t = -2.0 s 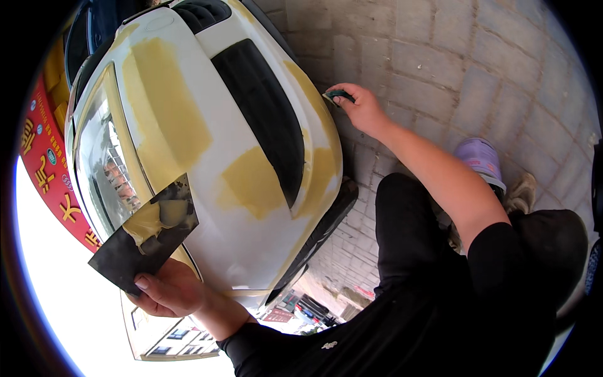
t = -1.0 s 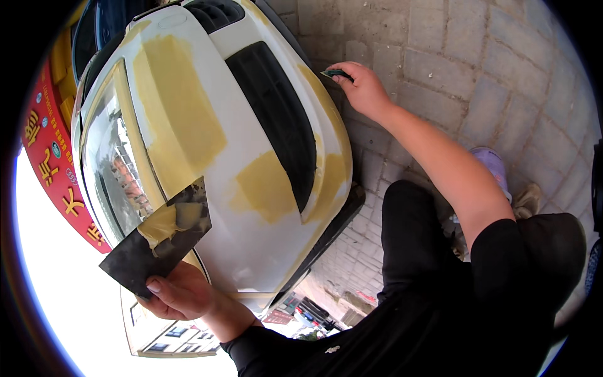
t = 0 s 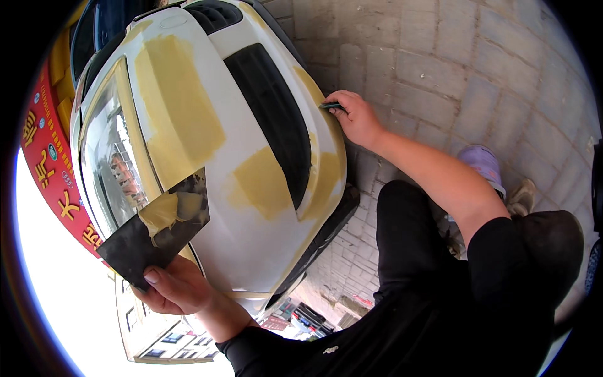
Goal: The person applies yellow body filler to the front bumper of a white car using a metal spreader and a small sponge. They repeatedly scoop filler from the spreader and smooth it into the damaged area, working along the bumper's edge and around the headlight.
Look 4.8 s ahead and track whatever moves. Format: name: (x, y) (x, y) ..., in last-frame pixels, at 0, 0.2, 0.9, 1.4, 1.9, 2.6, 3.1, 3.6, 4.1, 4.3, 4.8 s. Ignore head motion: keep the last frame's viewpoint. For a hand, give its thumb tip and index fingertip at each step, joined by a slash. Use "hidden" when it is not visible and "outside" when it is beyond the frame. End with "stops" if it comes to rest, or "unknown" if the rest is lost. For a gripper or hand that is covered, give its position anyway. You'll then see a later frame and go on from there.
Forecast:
dark metal filler plate: (155, 229) (157, 230) (158, 230) (160, 232) (155, 216) (161, 264) (153, 259) (148, 257) (151, 254) (151, 253) (155, 257)
small teal filler applicator: (332, 107) (338, 119) (325, 66) (321, 90) (343, 133) (355, 122) (352, 143) (363, 144) (348, 161) (358, 155) (353, 144)
left hand: (145, 277)/(123, 251) (145, 277)/(123, 249) (147, 277)/(123, 252) (149, 278)/(129, 254) (144, 262)/(135, 238) (154, 298)/(144, 279) (145, 299)/(130, 281) (142, 296)/(130, 280) (143, 293)/(131, 277) (142, 291)/(131, 277) (147, 295)/(136, 279)
right hand: (333, 108)/(328, 102) (340, 121)/(336, 115) (327, 70)/(322, 64) (323, 92)/(316, 85) (345, 135)/(341, 129) (353, 124)/(352, 116) (348, 146)/(349, 140) (359, 150)/(360, 144) (348, 167)/(348, 160) (358, 158)/(357, 150) (351, 147)/(347, 140)

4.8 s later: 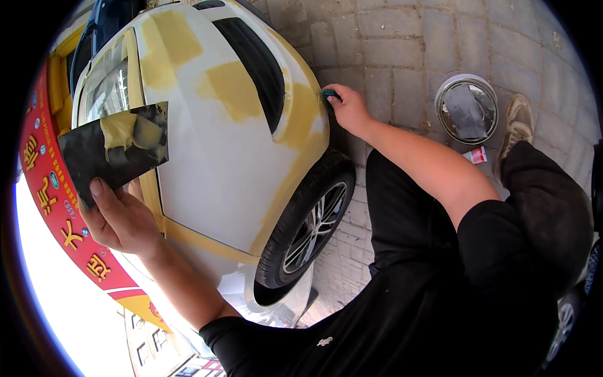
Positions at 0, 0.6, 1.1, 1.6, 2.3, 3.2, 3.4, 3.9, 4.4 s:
dark metal filler plate: (115, 150) (116, 149) (117, 146) (116, 147) (170, 124) (173, 132) (174, 133) (122, 138) (144, 126)
small teal filler applicator: (330, 94) (323, 97) (326, 86) (332, 80) (295, 30) (216, 129) (218, 140) (333, 77) (346, 137)
left hand: (92, 191)/(89, 174) (93, 188)/(89, 170) (93, 189)/(89, 172) (92, 187)/(88, 170) (146, 156)/(150, 141) (170, 166)/(155, 139) (171, 163)/(154, 137) (98, 180)/(100, 157) (113, 158)/(129, 150)
right hand: (328, 97)/(324, 91) (329, 100)/(321, 93) (330, 91)/(324, 84) (333, 85)/(328, 78) (304, 21)/(296, 12) (247, 126)/(211, 113) (248, 138)/(214, 129) (331, 73)/(329, 71) (343, 130)/(342, 128)

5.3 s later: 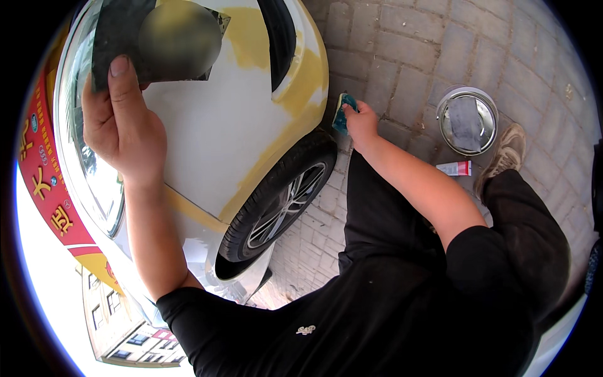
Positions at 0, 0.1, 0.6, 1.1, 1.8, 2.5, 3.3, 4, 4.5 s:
small teal filler applicator: (345, 112) (341, 108) (316, 112) (329, 103) (338, 110) (336, 118) (317, 130) (322, 132) (321, 155)
left hand: (117, 69)/(124, 53) (116, 69)/(122, 51) (123, 73)/(132, 61) (121, 64)/(130, 52) (120, 72)/(122, 57) (120, 72)/(125, 58) (123, 63)/(131, 47) (125, 63)/(131, 47) (137, 63)/(141, 48)
right hand: (344, 104)/(342, 103) (341, 101)/(338, 100) (313, 114)/(314, 107) (327, 103)/(327, 97) (339, 103)/(336, 99) (336, 109)/(334, 108) (314, 131)/(317, 129) (320, 126)/(318, 124) (322, 156)/(321, 149)

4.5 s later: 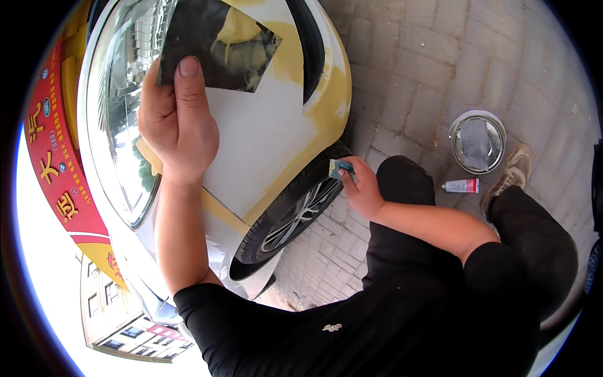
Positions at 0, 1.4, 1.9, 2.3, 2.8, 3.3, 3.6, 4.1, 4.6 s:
dark metal filler plate: (219, 45) hidden (81, 110) (91, 86) (103, 74) (91, 67) stops
small teal filler applicator: (340, 169) hidden (311, 219) (332, 166) (288, 211) (335, 157) (332, 156) (285, 181) (335, 132)

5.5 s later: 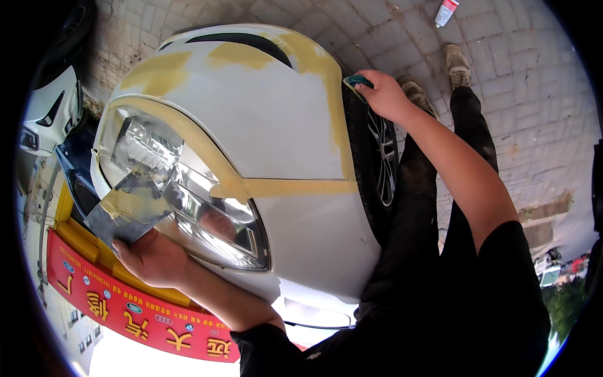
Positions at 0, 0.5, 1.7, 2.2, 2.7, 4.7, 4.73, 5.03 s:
dark metal filler plate: (127, 209) (127, 197) (127, 200) (128, 202) (126, 205) (168, 209) stops
small teal filler applicator: (356, 83) (348, 82) (361, 72) (358, 86) (341, 84) (186, 224) (185, 223) (207, 225)
left hand: (112, 242)/(109, 214) (111, 236)/(108, 206) (112, 238)/(110, 210) (114, 240)/(112, 213) (110, 237)/(108, 208) (172, 243)/(156, 218) (173, 243)/(157, 217) (173, 240)/(160, 213)
right hand: (357, 85)/(354, 80) (347, 84)/(347, 78) (358, 77)/(360, 75) (357, 85)/(358, 80) (342, 87)/(345, 85) (223, 221)/(178, 221) (223, 220)/(178, 220) (235, 226)/(206, 216)

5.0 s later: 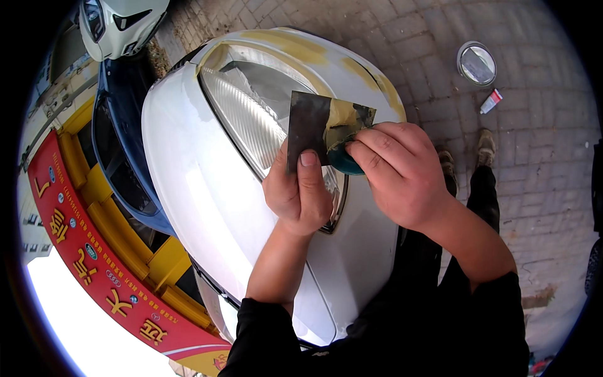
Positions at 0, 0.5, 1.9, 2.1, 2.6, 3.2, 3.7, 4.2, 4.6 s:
dark metal filler plate: (328, 127) (285, 108) (287, 103) (289, 105) (287, 103) (290, 106) stops
small teal filler applicator: (346, 158) (420, 164) (407, 161) (404, 193) (402, 158) (415, 156) (400, 154) (400, 187) (409, 116)
left hand: (304, 157)/(306, 130) (242, 141)/(245, 123) (243, 124)/(252, 105) (244, 126)/(252, 106) (243, 125)/(251, 104) (247, 125)/(254, 110) (251, 123)/(260, 107) stops
right hand: (368, 167)/(358, 148) (420, 163)/(421, 156) (407, 167)/(407, 160) (404, 194)/(404, 186) (403, 161)/(402, 155) (414, 158)/(412, 153) (405, 157)/(400, 152) (405, 186)/(400, 179) (410, 120)/(408, 114)

